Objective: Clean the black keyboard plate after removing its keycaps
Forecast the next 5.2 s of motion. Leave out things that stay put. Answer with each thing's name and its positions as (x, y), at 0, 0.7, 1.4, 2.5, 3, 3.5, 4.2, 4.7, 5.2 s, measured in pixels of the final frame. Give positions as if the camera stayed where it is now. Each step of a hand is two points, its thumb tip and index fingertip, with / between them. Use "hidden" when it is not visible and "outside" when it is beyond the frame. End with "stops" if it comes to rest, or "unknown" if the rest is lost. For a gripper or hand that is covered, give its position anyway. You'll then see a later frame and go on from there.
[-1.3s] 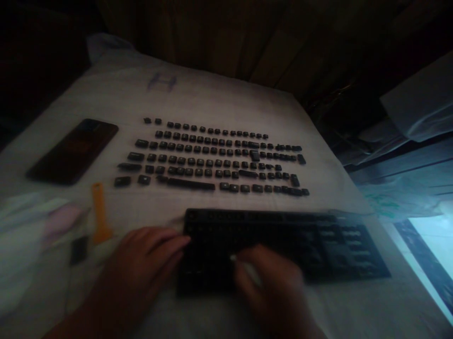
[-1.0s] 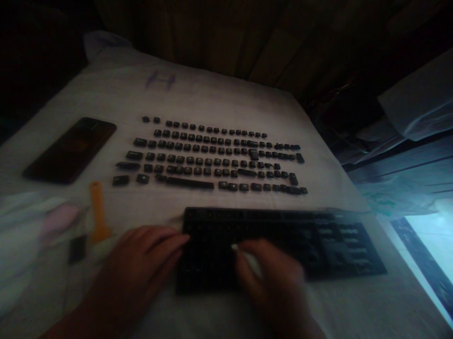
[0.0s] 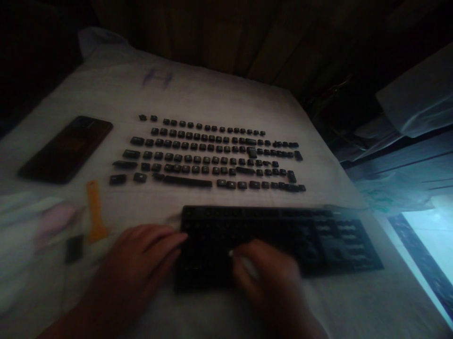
black keyboard plate: (274, 244) (274, 245) (274, 245) (274, 245) (274, 245) (275, 245) (275, 246) (258, 247) (255, 247)
small white cleaning tool: (246, 265) (260, 253) (251, 255) (265, 262) (258, 258) (257, 263) (267, 259) (284, 264) (245, 255)
left hand: (176, 252)/(185, 238) (175, 252)/(184, 237) (175, 252)/(184, 239) (175, 253)/(184, 238) (176, 253)/(184, 238) (176, 252)/(185, 238) (176, 253)/(184, 238) (155, 245)/(158, 238) (155, 233)/(158, 217)
right hand: (245, 256)/(234, 266) (255, 243)/(246, 246) (248, 245)/(239, 253) (261, 254)/(250, 262) (252, 251)/(242, 255) (251, 256)/(243, 263) (262, 254)/(254, 261) (269, 254)/(259, 253) (244, 246)/(234, 253)

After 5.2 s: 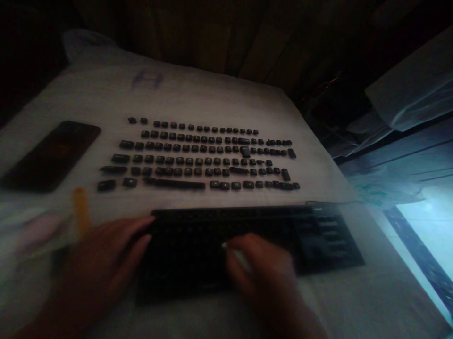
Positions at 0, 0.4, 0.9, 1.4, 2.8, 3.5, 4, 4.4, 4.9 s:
small white cleaning tool: (240, 258) (239, 265) (240, 260) (244, 267) (250, 262) (252, 262) (261, 252) (259, 251) (260, 259)
right hand: (238, 248)/(229, 256) (238, 257)/(227, 265) (240, 250)/(228, 256) (243, 261)/(233, 268) (248, 258)/(240, 266) (249, 257)/(239, 264) (253, 248)/(244, 253) (254, 246)/(244, 250) (256, 255)/(248, 262)

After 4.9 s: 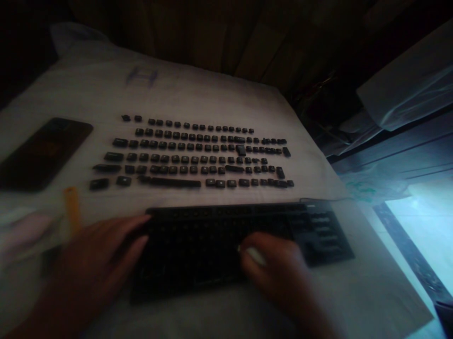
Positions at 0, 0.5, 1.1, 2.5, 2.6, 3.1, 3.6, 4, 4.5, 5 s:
small white cleaning tool: (255, 255) (253, 256) (265, 251) (273, 244) (274, 244) (272, 244) (272, 250) (268, 258) (271, 251) (291, 263)
right hand: (251, 252)/(243, 258) (248, 253)/(240, 260) (261, 249)/(253, 254) (268, 239)/(260, 243) (267, 239)/(259, 244) (268, 240)/(259, 244) (266, 248)/(260, 253) (261, 254)/(252, 260) (268, 250)/(261, 254) (280, 254)/(272, 253)

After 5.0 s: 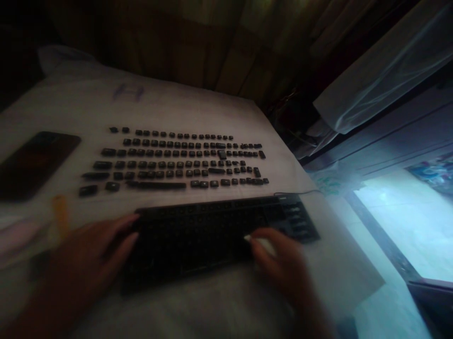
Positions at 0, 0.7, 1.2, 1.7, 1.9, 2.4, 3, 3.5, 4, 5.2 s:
small white cleaning tool: (263, 245) (251, 237) (249, 233) (250, 241) (252, 241) (258, 235) (272, 233) (263, 236) (270, 231) (277, 232)
right hand: (255, 239)/(249, 240) (248, 237)/(242, 238) (247, 229)/(240, 230) (245, 239)/(239, 241) (250, 238)/(242, 240) (254, 233)/(248, 235) (265, 229)/(258, 232) (259, 234)/(253, 236) (266, 226)/(258, 228) (271, 228)/(265, 231)

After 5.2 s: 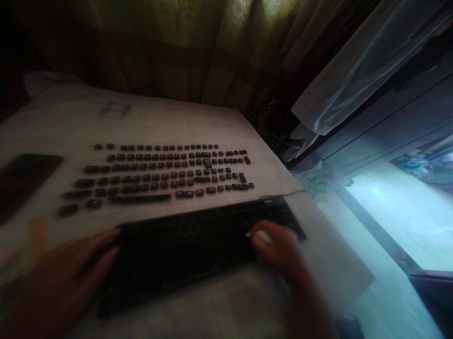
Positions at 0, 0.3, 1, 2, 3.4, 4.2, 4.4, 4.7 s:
small white cleaning tool: (263, 236) (260, 235) (272, 238) (253, 250) (246, 255) (236, 259) (236, 261) (230, 265)
right hand: (256, 233)/(251, 236) (254, 234)/(248, 236) (263, 235)/(256, 240) (249, 250)/(242, 255) (238, 253)/(232, 257) (232, 258)/(224, 261) (233, 259)/(226, 264) (226, 261)/(219, 266)

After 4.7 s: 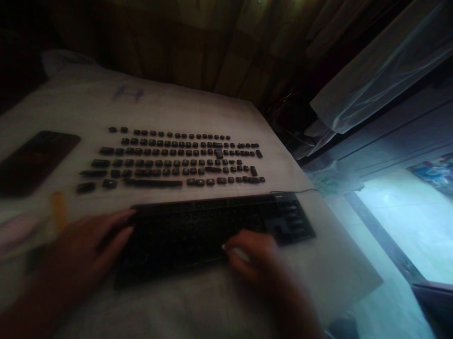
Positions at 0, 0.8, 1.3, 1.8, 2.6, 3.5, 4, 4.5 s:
small white cleaning tool: (239, 253) (253, 249) (236, 247) (235, 255) (226, 253) (222, 259) (231, 257) (217, 256)
right hand: (235, 249)/(228, 253) (247, 247)/(239, 249) (233, 242)/(226, 245) (234, 253)/(226, 256) (224, 248)/(216, 251) (219, 255)/(212, 260) (227, 250)/(219, 257) (216, 252)/(209, 257)

